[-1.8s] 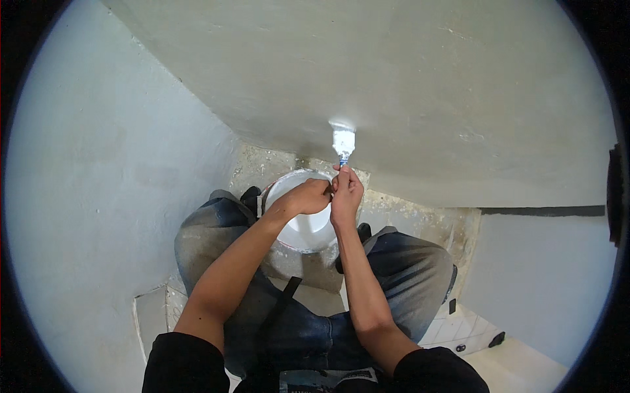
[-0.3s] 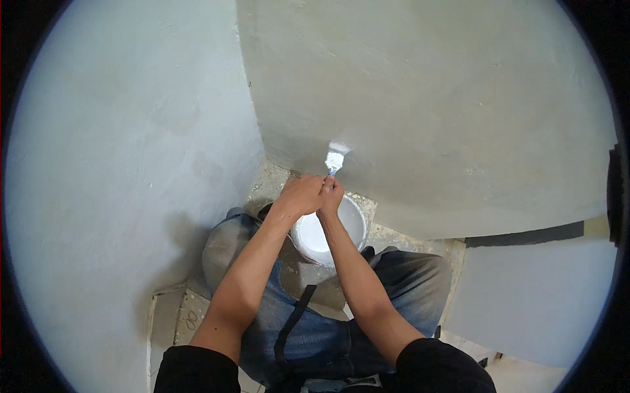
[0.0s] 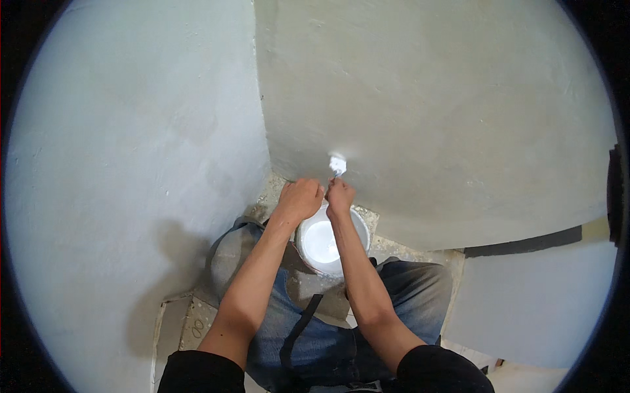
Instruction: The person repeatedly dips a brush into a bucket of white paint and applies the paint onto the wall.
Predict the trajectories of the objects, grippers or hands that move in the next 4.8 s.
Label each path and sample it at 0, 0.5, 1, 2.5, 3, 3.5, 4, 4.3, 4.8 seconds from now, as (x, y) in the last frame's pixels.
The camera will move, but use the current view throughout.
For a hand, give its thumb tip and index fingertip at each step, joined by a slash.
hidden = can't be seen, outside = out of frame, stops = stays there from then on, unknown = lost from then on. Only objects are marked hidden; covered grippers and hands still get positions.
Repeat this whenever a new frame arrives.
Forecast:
paintbrush with blue handle: (338, 166) (329, 151) (349, 149) (478, 117) (448, 155) (463, 155) (509, 142) (491, 156) (492, 172)
left hand: (320, 191)/(315, 191) (314, 183)/(311, 184) (322, 184)/(321, 185) (439, 182)/(438, 180) (435, 185)/(424, 182) (467, 182)/(450, 187) (516, 190)/(492, 186) (498, 203)/(480, 195) (497, 205)/(478, 201)
right hand: (336, 178)/(328, 181) (327, 170)/(319, 176) (349, 166)/(338, 170) (476, 155)/(456, 156) (447, 171)/(433, 174) (452, 178)/(439, 182) (498, 169)/(483, 171) (481, 185)/(467, 181) (483, 190)/(470, 195)

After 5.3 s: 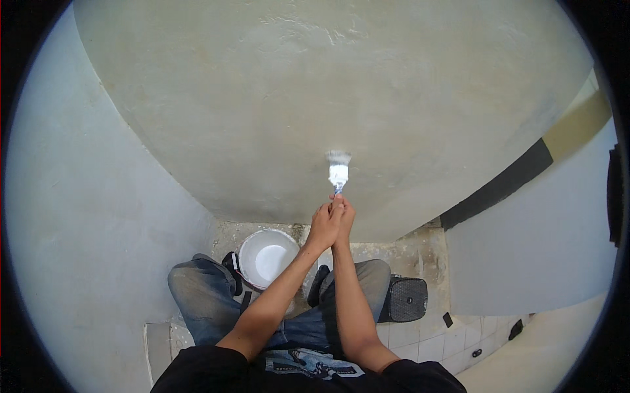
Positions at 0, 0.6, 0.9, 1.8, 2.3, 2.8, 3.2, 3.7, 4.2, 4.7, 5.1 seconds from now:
paintbrush with blue handle: (339, 175) (371, 141) (349, 167) (323, 165) (312, 191) (322, 170) (318, 198) (324, 168) (289, 195) (217, 65) (214, 124)
left hand: (343, 204)/(338, 207) (383, 180)/(373, 180) (354, 203)/(348, 201) (330, 201)/(326, 200) (319, 200)/(317, 209) (326, 204)/(326, 201) (319, 210)/(317, 220) (328, 208)/(324, 195) (294, 216)/(297, 227) (202, 119)/(228, 125) (197, 141)/(223, 162)
right hand: (337, 198)/(331, 199) (375, 165)/(363, 175) (347, 191)/(338, 195) (324, 191)/(317, 193) (313, 202)/(309, 209) (323, 196)/(318, 197) (317, 209)/(312, 214) (324, 195)/(317, 198) (293, 216)/(293, 220) (222, 121)/(235, 83) (219, 148)/(230, 136)

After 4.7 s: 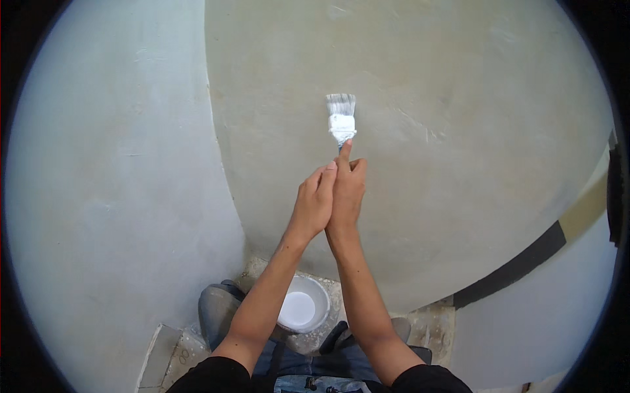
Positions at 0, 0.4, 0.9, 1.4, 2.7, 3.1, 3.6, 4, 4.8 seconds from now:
paintbrush with blue handle: (342, 126) (319, 172) (343, 79) (307, 157) (302, 300) stops
left hand: (329, 168)/(338, 179) (314, 183)/(322, 207) (333, 125)/(346, 145) (303, 184)/(319, 194) (272, 299)/(263, 299) (276, 293)/(269, 296) (285, 288)/(278, 292) (292, 291)/(288, 293) (288, 294)/(288, 294)
right hand: (333, 173)/(352, 146) (320, 194)/(329, 187) (341, 127)/(355, 102) (311, 198)/(318, 176) (305, 305)/(304, 309) (304, 309)/(303, 313) (300, 309)/(298, 315) (302, 309)/(301, 310) (299, 305)/(301, 301)

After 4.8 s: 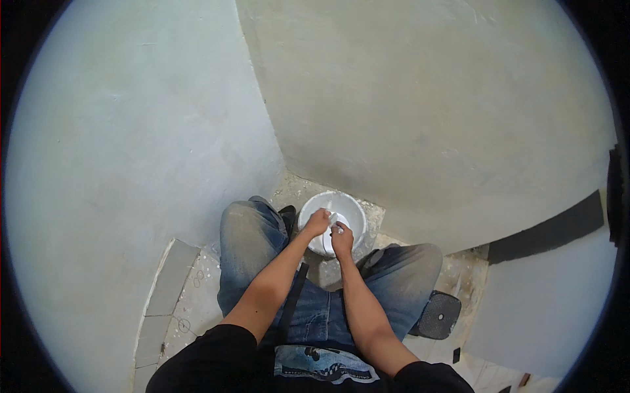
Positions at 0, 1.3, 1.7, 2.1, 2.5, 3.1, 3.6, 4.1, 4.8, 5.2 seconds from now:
left hand: (325, 213)/(325, 213) (336, 219)/(342, 227) (339, 228)/(341, 234) (335, 226)/(336, 233) (341, 235)/(343, 242) (341, 228)/(340, 232) (336, 230)/(335, 232) (331, 224)/(332, 232) (339, 223)/(335, 229) (325, 195)/(320, 198)
right hand: (335, 226)/(338, 222) (335, 222)/(336, 227) (330, 230)/(335, 232) (327, 227)/(328, 229) (332, 239)/(337, 242) (336, 229)/(333, 235) (338, 226)/(333, 229) (335, 228)/(340, 230) (343, 229)/(343, 232) (341, 229)/(338, 231)

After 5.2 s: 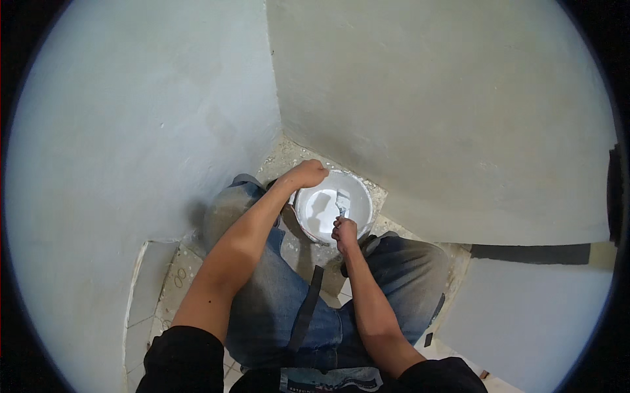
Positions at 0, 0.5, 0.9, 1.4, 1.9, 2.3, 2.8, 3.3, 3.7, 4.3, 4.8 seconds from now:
paintbrush with blue handle: (343, 203) (331, 158) (324, 157) (327, 160) (329, 152) (331, 149) (326, 152) (331, 159) (326, 158) (318, 145) (316, 135)
left hand: (327, 178)/(318, 178) (308, 159)/(305, 160) (302, 162)/(299, 163) (316, 162)/(312, 164) (318, 163)/(313, 164) (310, 163)/(307, 163) (308, 160)/(305, 161) (320, 162)/(315, 162) (311, 162)/(307, 163) (295, 164)/(294, 164) (295, 162)/(293, 162)
right hand: (339, 215)/(335, 217) (330, 166)/(325, 170) (325, 170)/(318, 177) (328, 172)/(322, 178) (327, 168)/(321, 176) (329, 160)/(321, 167) (321, 168)/(314, 175) (331, 160)/(327, 164) (324, 172)/(316, 178) (315, 164)/(310, 171) (314, 156)/(307, 165)

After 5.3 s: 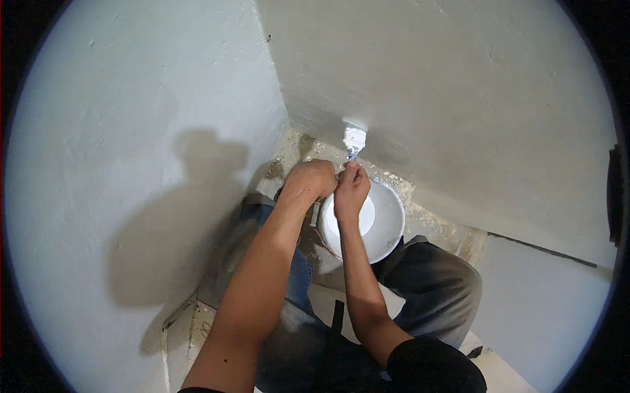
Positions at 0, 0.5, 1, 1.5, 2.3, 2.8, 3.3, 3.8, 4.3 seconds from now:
paintbrush with blue handle: (354, 140) (358, 151) (344, 137) (321, 139) (318, 124) (314, 132) (307, 109) (300, 142) (304, 140)
left hand: (324, 184)/(321, 178) (338, 180)/(335, 174) (321, 182)/(317, 176) (323, 166)/(315, 170) (298, 177)/(295, 172) (303, 174)/(302, 168) (294, 179)/(289, 175) (293, 185)/(295, 164) (294, 177)/(291, 175)
right hand: (354, 165)/(344, 172) (352, 169)/(346, 173) (343, 164)/(333, 170) (317, 154)/(314, 161) (316, 150)/(312, 153) (311, 142)/(307, 150) (309, 140)/(303, 144) (303, 155)/(298, 160) (304, 159)/(296, 168)

